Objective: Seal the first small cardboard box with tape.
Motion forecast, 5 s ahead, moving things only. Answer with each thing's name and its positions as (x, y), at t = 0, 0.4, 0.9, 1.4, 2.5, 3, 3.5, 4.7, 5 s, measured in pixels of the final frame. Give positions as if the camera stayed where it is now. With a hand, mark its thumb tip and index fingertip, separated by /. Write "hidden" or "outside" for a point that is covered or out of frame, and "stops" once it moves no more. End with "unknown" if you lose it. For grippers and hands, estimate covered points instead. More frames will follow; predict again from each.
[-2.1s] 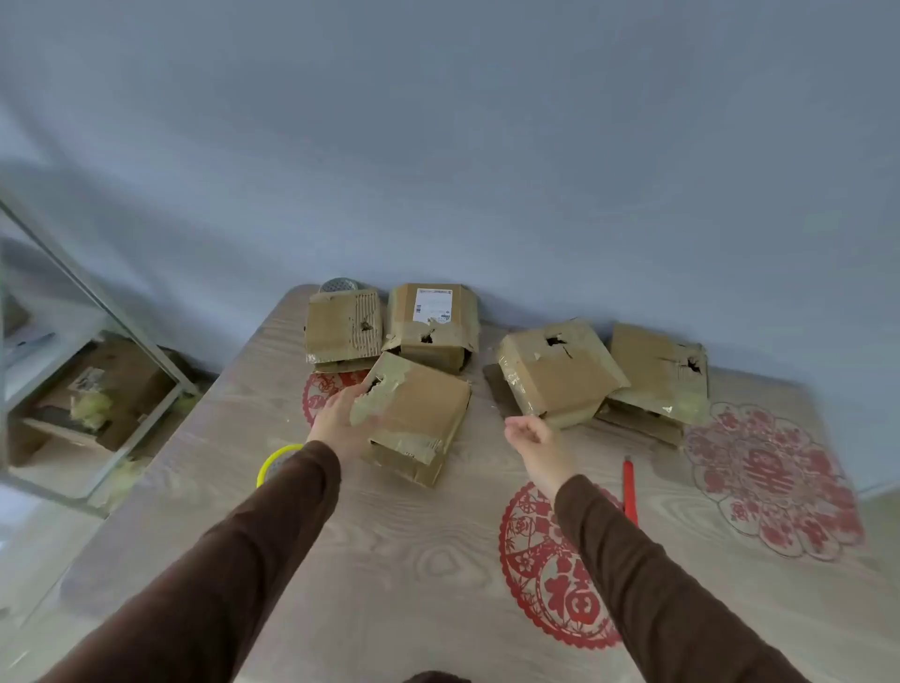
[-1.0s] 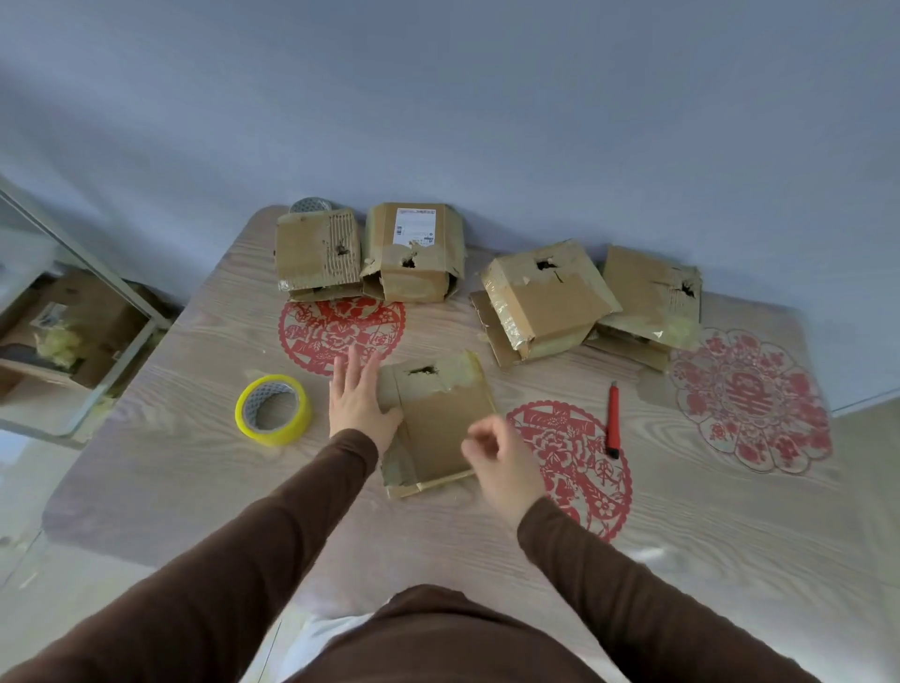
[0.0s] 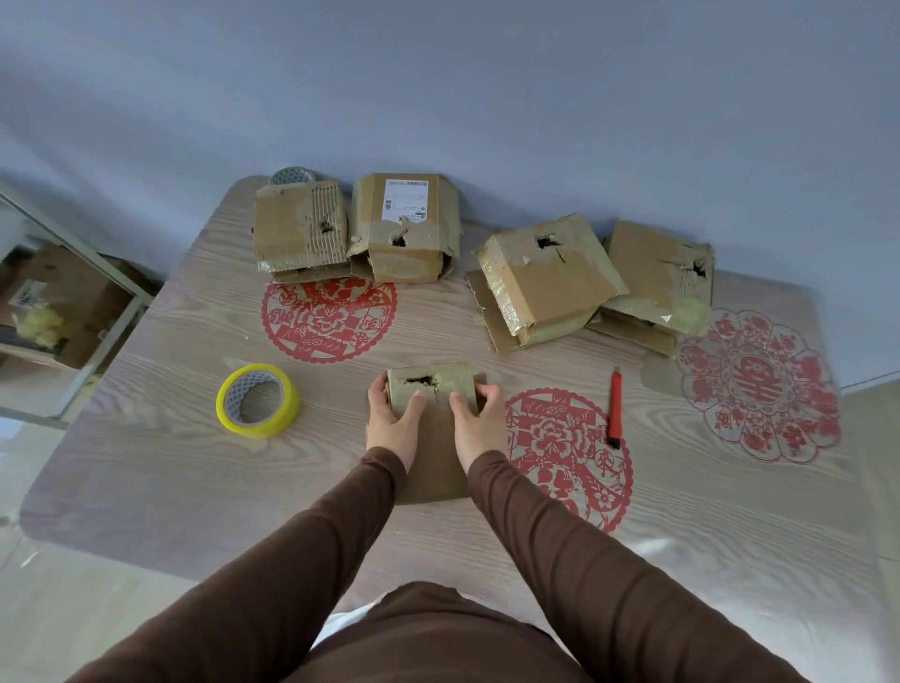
small cardboard box: (435, 430) (433, 429) (431, 430) (435, 431) (424, 422) (427, 424) (415, 426) stops
yellow tape roll: (257, 400) (257, 400) (257, 400) (257, 400) (257, 400) (257, 400) (255, 401) (434, 511) (460, 499)
red utility knife: (615, 408) (615, 408) (615, 408) (615, 408) (615, 408) (619, 397) (577, 400) (456, 502) (489, 513)
left hand: (423, 391)/(390, 372) (425, 390)/(389, 372) (434, 399)/(392, 371) (434, 406)/(383, 373) (429, 389)/(438, 356) (401, 388)/(397, 351) (272, 430)/(266, 386) (419, 406)/(417, 409) (429, 379)/(435, 389)
right hand: (455, 392)/(468, 388) (445, 388)/(467, 388) (445, 391)/(475, 373) (441, 395)/(478, 368) (433, 440)/(448, 440) (595, 423)/(599, 383) (576, 413)/(586, 392) (410, 493)/(470, 504) (444, 513)/(452, 492)

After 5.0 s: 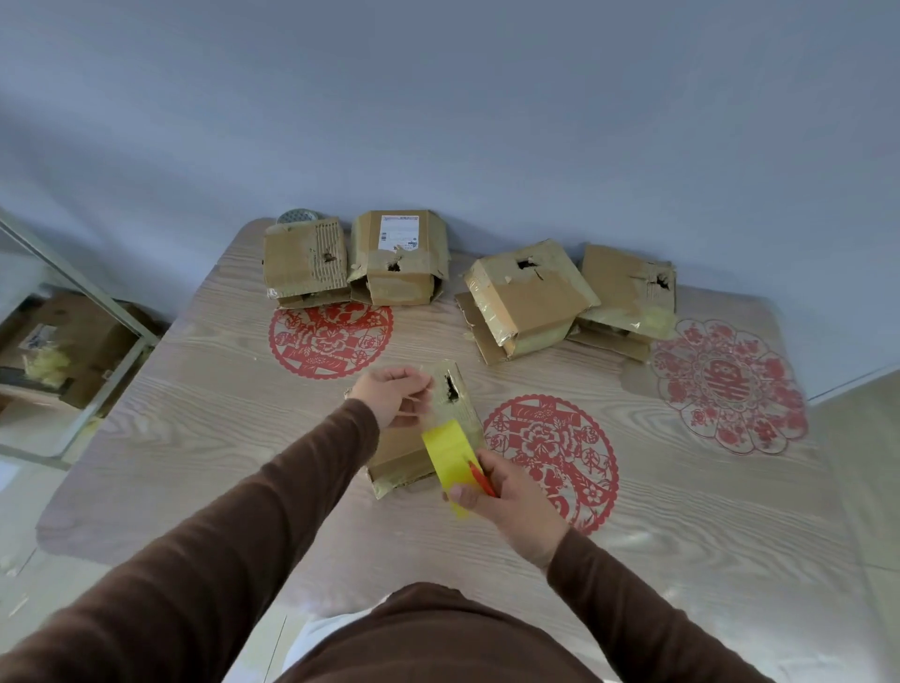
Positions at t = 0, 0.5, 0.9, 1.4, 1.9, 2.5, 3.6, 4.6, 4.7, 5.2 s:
small cardboard box: (418, 427) (420, 429) (421, 431) (420, 431) (419, 425) (407, 418) (401, 392) (396, 385) stops
yellow tape roll: (454, 465) (491, 493) (486, 486) (481, 486) (478, 485) (461, 383) (452, 471) (440, 475) stops
red utility knife: (481, 479) (504, 454) (494, 443) (490, 446) (489, 453) (493, 374) (473, 446) (456, 428) (455, 423) (487, 414)
left hand: (426, 379)/(431, 386) (455, 347)/(445, 358) (447, 351)/(440, 363) (443, 357)/(437, 373) (436, 464)/(442, 373) (420, 396)/(417, 352) (426, 412)/(438, 360) (439, 435)/(444, 436) stops
right hand: (442, 487)/(449, 474) (477, 458)/(476, 428) (471, 446)/(466, 438) (468, 449)/(464, 447) (468, 453)/(465, 434) (454, 382)/(469, 354) (456, 445)/(445, 433) (462, 418)/(476, 429) (459, 412)/(472, 423) (475, 411)/(495, 419)

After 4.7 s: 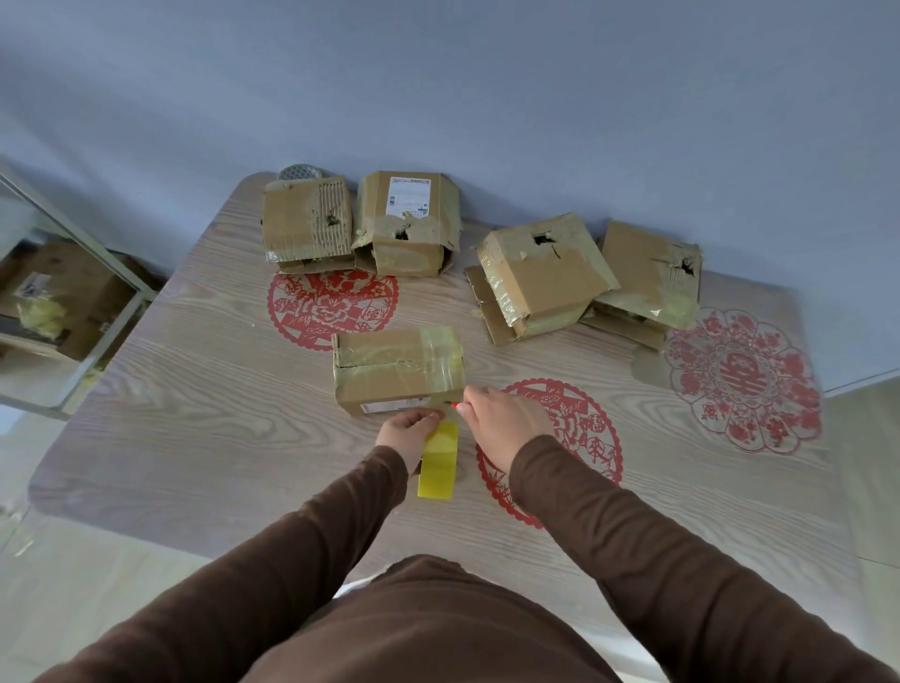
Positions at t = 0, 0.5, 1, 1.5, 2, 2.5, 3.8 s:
yellow tape roll: (439, 459) (435, 458) (406, 469) (409, 485) (386, 479) (312, 468) (241, 460)
red utility knife: (458, 408) (492, 400) (471, 388) (460, 420) (432, 422) (366, 413) (315, 419)
left hand: (440, 416)/(447, 420) (437, 412)/(440, 421) (426, 425)/(429, 431) (420, 438)/(431, 440) (381, 433)/(392, 429) (320, 446)/(307, 420) (434, 369)/(415, 329)
right hand: (462, 396)/(476, 408) (479, 395)/(499, 403) (450, 390)/(460, 344) (425, 430)/(428, 434) (396, 426)/(397, 434) (369, 417)/(358, 409) (443, 372)/(447, 346)

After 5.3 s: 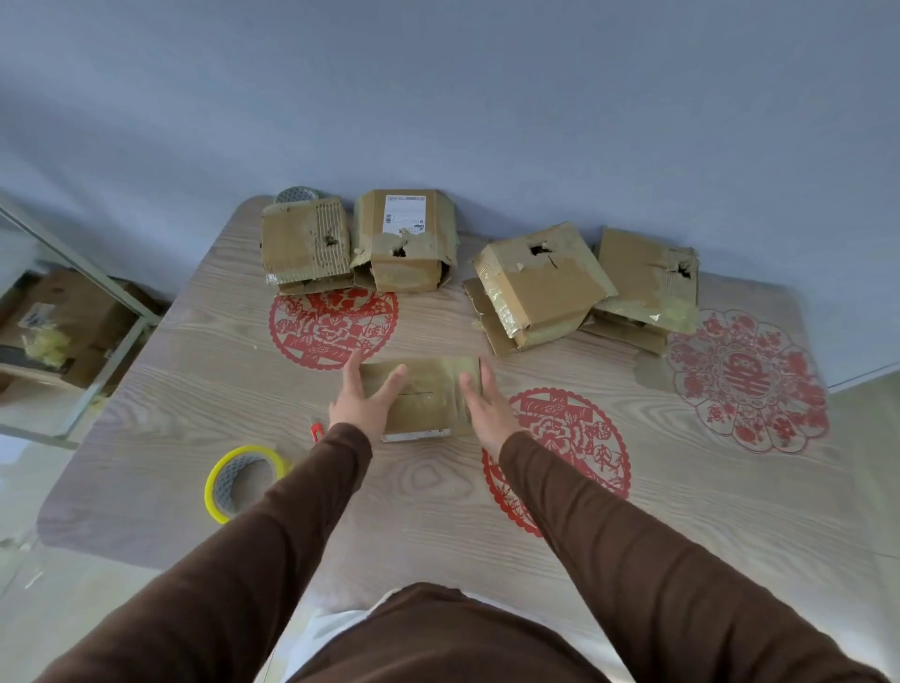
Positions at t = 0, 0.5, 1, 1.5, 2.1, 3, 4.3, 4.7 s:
small cardboard box: (420, 397) (419, 414) (420, 414) (420, 417) (432, 397) (429, 395) (439, 402) (439, 402)
yellow tape roll: (247, 484) (247, 484) (247, 484) (247, 484) (247, 484) (247, 484) (266, 471) (381, 471)
red utility knife: (318, 435) (318, 435) (318, 435) (318, 435) (318, 435) (318, 435) (339, 467) (423, 475)
left hand: (403, 366)/(366, 350) (385, 419)/(349, 362) (386, 382)/(381, 381) (377, 379)/(367, 379) (414, 420)/(398, 400) (404, 405)/(401, 399) (277, 463)/(276, 465) (368, 428)/(364, 432)
right hand: (458, 369)/(478, 352) (464, 413)/(473, 360) (457, 385)/(453, 370) (461, 382)/(471, 346) (448, 403)/(465, 386) (459, 403)/(469, 391) (317, 485)/(317, 490) (391, 472)/(390, 469)

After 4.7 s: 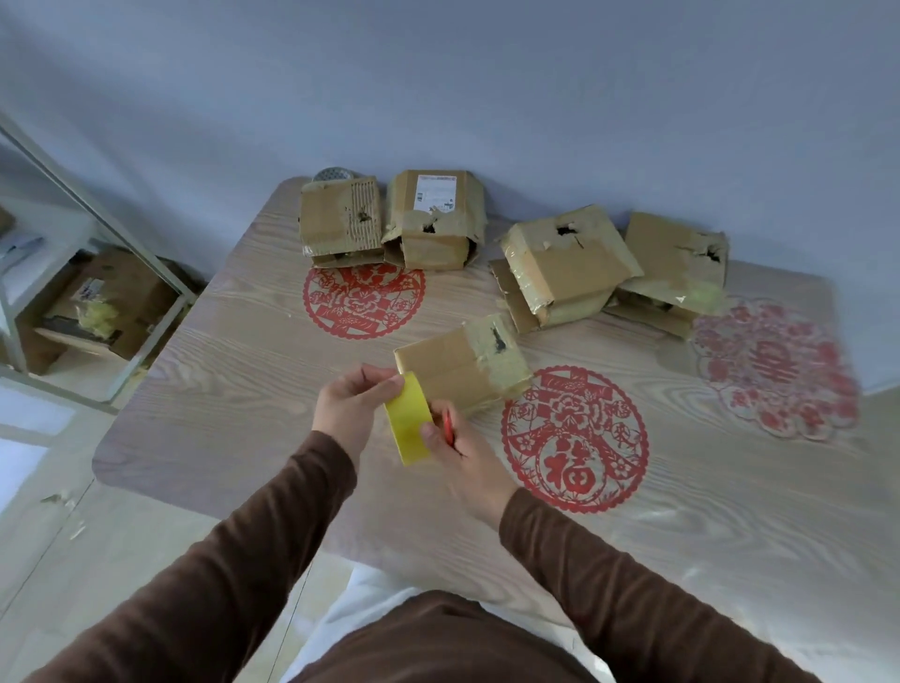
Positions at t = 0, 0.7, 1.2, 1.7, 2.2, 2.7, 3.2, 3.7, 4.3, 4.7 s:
small cardboard box: (463, 366) (463, 366) (463, 366) (468, 373) (464, 374) (441, 372) (432, 361) (438, 352) (416, 365) (413, 367)
yellow tape roll: (409, 418) (532, 409) (564, 441) (545, 439) (542, 432) (518, 356) (484, 324) (518, 434) (474, 348) (471, 347)
red utility knife: (449, 427) (563, 395) (575, 405) (560, 411) (559, 406) (556, 340) (517, 328) (525, 405) (509, 333) (509, 347)
left hand: (399, 381)/(395, 383) (507, 332)/(503, 327) (484, 304)/(481, 305) (484, 310)/(454, 302) (504, 401)/(505, 309) (470, 341)/(465, 322) (476, 374)/(450, 307) (474, 367)/(471, 304) (430, 329)/(423, 290) (449, 382)/(422, 309)
right hand: (419, 418)/(417, 420) (533, 399)/(524, 357) (545, 400)/(535, 396) (532, 404)/(526, 387) (532, 398)/(524, 383) (527, 337)/(512, 311) (494, 322)/(491, 286) (512, 402)/(500, 375) (486, 337)/(478, 303) (483, 341)/(480, 309)

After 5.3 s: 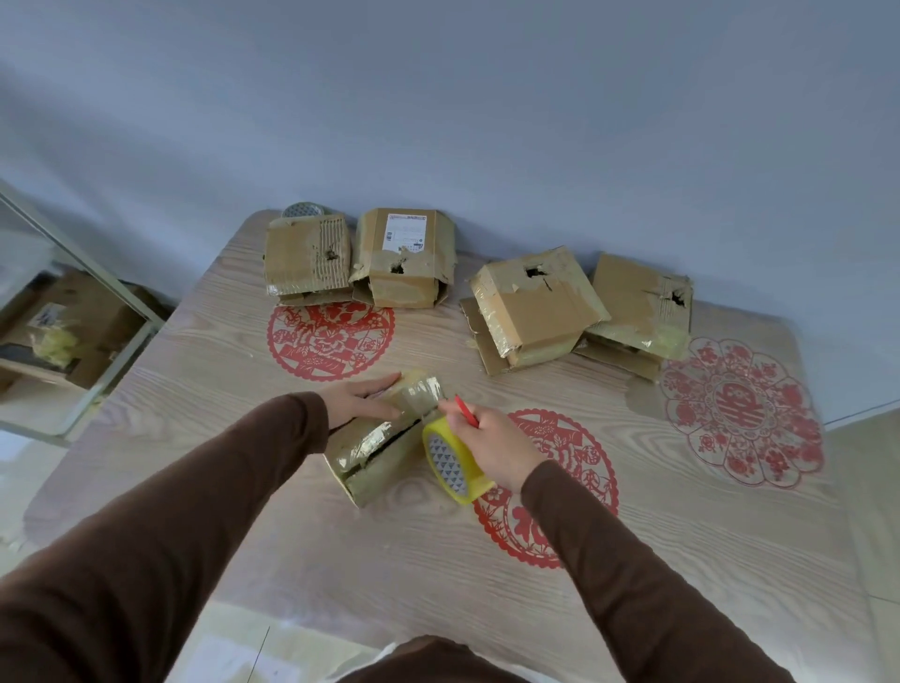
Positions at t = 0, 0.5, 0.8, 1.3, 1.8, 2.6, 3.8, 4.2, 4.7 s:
small cardboard box: (385, 434) (367, 404) (369, 402) (372, 400) (367, 395) stops
yellow tape roll: (457, 460) (410, 401) (423, 420) (439, 482) (417, 481) (429, 478) (394, 499) (374, 527) (337, 530)
red utility knife: (467, 414) (435, 377) (453, 404) (445, 446) (433, 454) (439, 428) (425, 401) (426, 403) (353, 462)
left hand: (403, 418)/(402, 377) (403, 437)/(381, 361) (404, 427)/(377, 345) (401, 423)/(406, 362) (375, 423)/(395, 360) (414, 440)/(418, 442) (395, 444)/(392, 454) (388, 472)/(385, 480) (346, 474)/(349, 480)
right hand: (447, 408)/(434, 401) (407, 353)/(416, 340) (427, 404)/(431, 360) (434, 443)/(427, 428) (415, 454)/(414, 427) (440, 415)/(455, 422) (416, 403)/(414, 388) (412, 408)/(414, 377) (374, 471)/(357, 465)

